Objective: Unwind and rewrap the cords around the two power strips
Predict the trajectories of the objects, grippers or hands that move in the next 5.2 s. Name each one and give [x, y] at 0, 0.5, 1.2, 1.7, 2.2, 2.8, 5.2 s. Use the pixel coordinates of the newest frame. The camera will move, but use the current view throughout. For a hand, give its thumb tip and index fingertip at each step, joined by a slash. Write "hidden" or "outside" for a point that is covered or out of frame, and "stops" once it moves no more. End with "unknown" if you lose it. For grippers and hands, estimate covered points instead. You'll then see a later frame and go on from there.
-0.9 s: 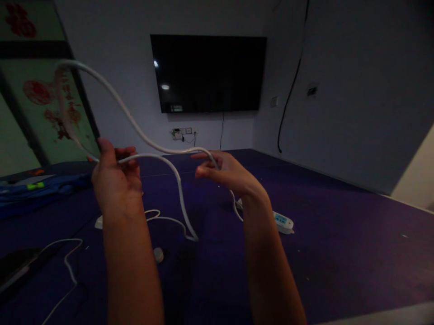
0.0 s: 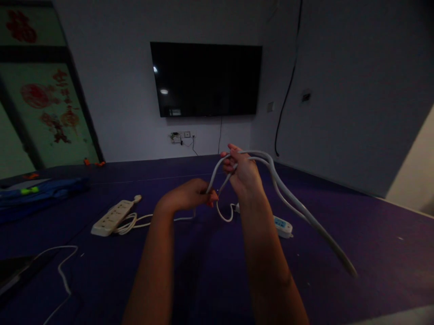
white power strip with blue sockets and cord: [277, 225] [277, 225] [271, 220] [282, 226] [249, 217] [243, 219] [273, 221]
left hand: [218, 201]/[217, 206] [215, 158]/[217, 165] [211, 156]/[206, 149] [233, 211]/[231, 183] [220, 194]/[221, 194] [202, 155]/[204, 156] [240, 194]/[238, 188]
right hand: [229, 150]/[230, 146] [226, 146]/[214, 152] [205, 150]/[197, 175] [264, 139]/[235, 138] [287, 140]/[264, 135] [248, 143]/[227, 145] [237, 139]/[219, 176]

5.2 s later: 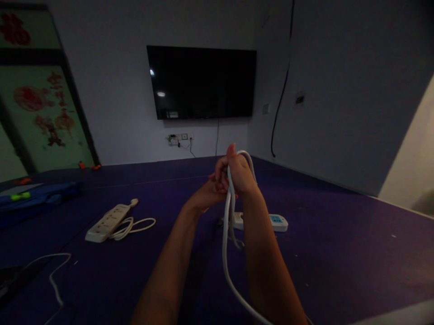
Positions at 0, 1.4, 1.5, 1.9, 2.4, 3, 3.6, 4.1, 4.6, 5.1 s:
white power strip with blue sockets and cord: [271, 222] [264, 221] [266, 221] [267, 223] [261, 221] [263, 222] [266, 223] [264, 219] [273, 219] [257, 215]
left hand: [238, 196]/[236, 190] [220, 173]/[221, 179] [231, 182]/[230, 186] [224, 199]/[193, 144] [177, 169]/[187, 180] [102, 171]/[107, 175] [89, 170]/[102, 167] unknown
right hand: [234, 141]/[217, 178] [230, 147]/[227, 136] [250, 142]/[231, 135] [206, 178]/[206, 185] [186, 219]/[187, 205] [199, 204]/[198, 203] [216, 190]/[221, 193] [234, 168]/[235, 171] [237, 185]/[237, 180] [239, 208]/[229, 192]

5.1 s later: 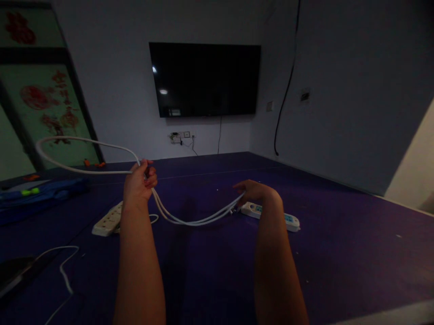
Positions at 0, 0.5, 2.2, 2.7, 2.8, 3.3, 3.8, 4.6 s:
white power strip with blue sockets and cord: [259, 212] [275, 218] [275, 220] [276, 222] [277, 221] [276, 220] [274, 220] [279, 222]
left hand: [147, 161]/[151, 163] [149, 150]/[158, 170] [98, 163]/[106, 180] [192, 182]/[184, 188] [199, 189]/[192, 190] [230, 212]/[222, 209] [236, 206]/[229, 204] [219, 188]/[212, 193]
right hand: [241, 206]/[231, 190] [237, 184]/[236, 182] [261, 179]/[258, 180] [249, 176]/[252, 176] [244, 176]/[249, 174] [232, 178]/[233, 169] [223, 181]/[223, 170] [229, 206]/[216, 185]

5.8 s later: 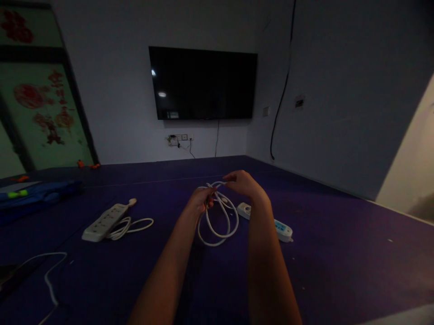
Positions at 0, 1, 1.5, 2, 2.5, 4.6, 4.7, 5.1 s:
white power strip with blue sockets and cord: [277, 227] [274, 225] [271, 224] [255, 216] [270, 223] stops
left hand: [217, 189]/[214, 194] [219, 194]/[215, 196] [221, 197]/[219, 197] [218, 188]/[210, 195] [214, 179]/[214, 192] unknown
right hand: [225, 186]/[222, 182] [231, 174]/[227, 181] [237, 168]/[233, 172] [231, 175]/[226, 180] [218, 199]/[217, 190] [223, 208]/[217, 211] [222, 208]/[220, 215] [229, 205]/[232, 216]

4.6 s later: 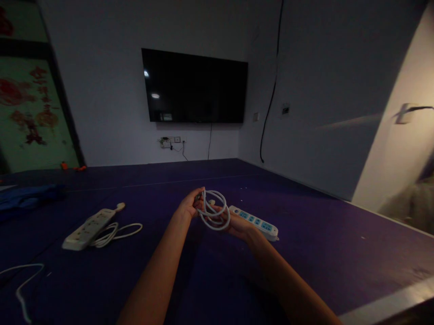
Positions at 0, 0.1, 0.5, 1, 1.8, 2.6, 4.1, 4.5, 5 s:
right hand: [213, 211]/[208, 214] [212, 210]/[210, 217] [219, 208]/[222, 218] [227, 197]/[222, 204] [218, 206]/[217, 220] [238, 206]/[226, 211] [200, 222]/[195, 221] [197, 224]/[195, 230] [203, 221]/[198, 223]

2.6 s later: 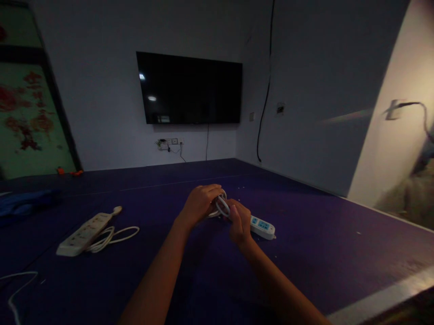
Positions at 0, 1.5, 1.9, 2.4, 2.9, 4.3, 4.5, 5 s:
white power strip with blue sockets and cord: [256, 224] [247, 222] [247, 223] [247, 222] [248, 222] [217, 224] [212, 221] [205, 229]
left hand: [220, 200]/[226, 194] [186, 173]/[191, 181] [175, 176]/[179, 183] [163, 162]/[169, 174] [147, 152]/[157, 167] [231, 196]/[233, 192] [206, 182]/[209, 183] [197, 187]/[194, 184]
right hand: [232, 206]/[221, 211] [196, 223]/[192, 222] [193, 225]/[192, 231] [200, 223]/[195, 225] [197, 220]/[198, 226] [215, 205]/[206, 213] [215, 205]/[203, 212] [201, 215]/[193, 222]

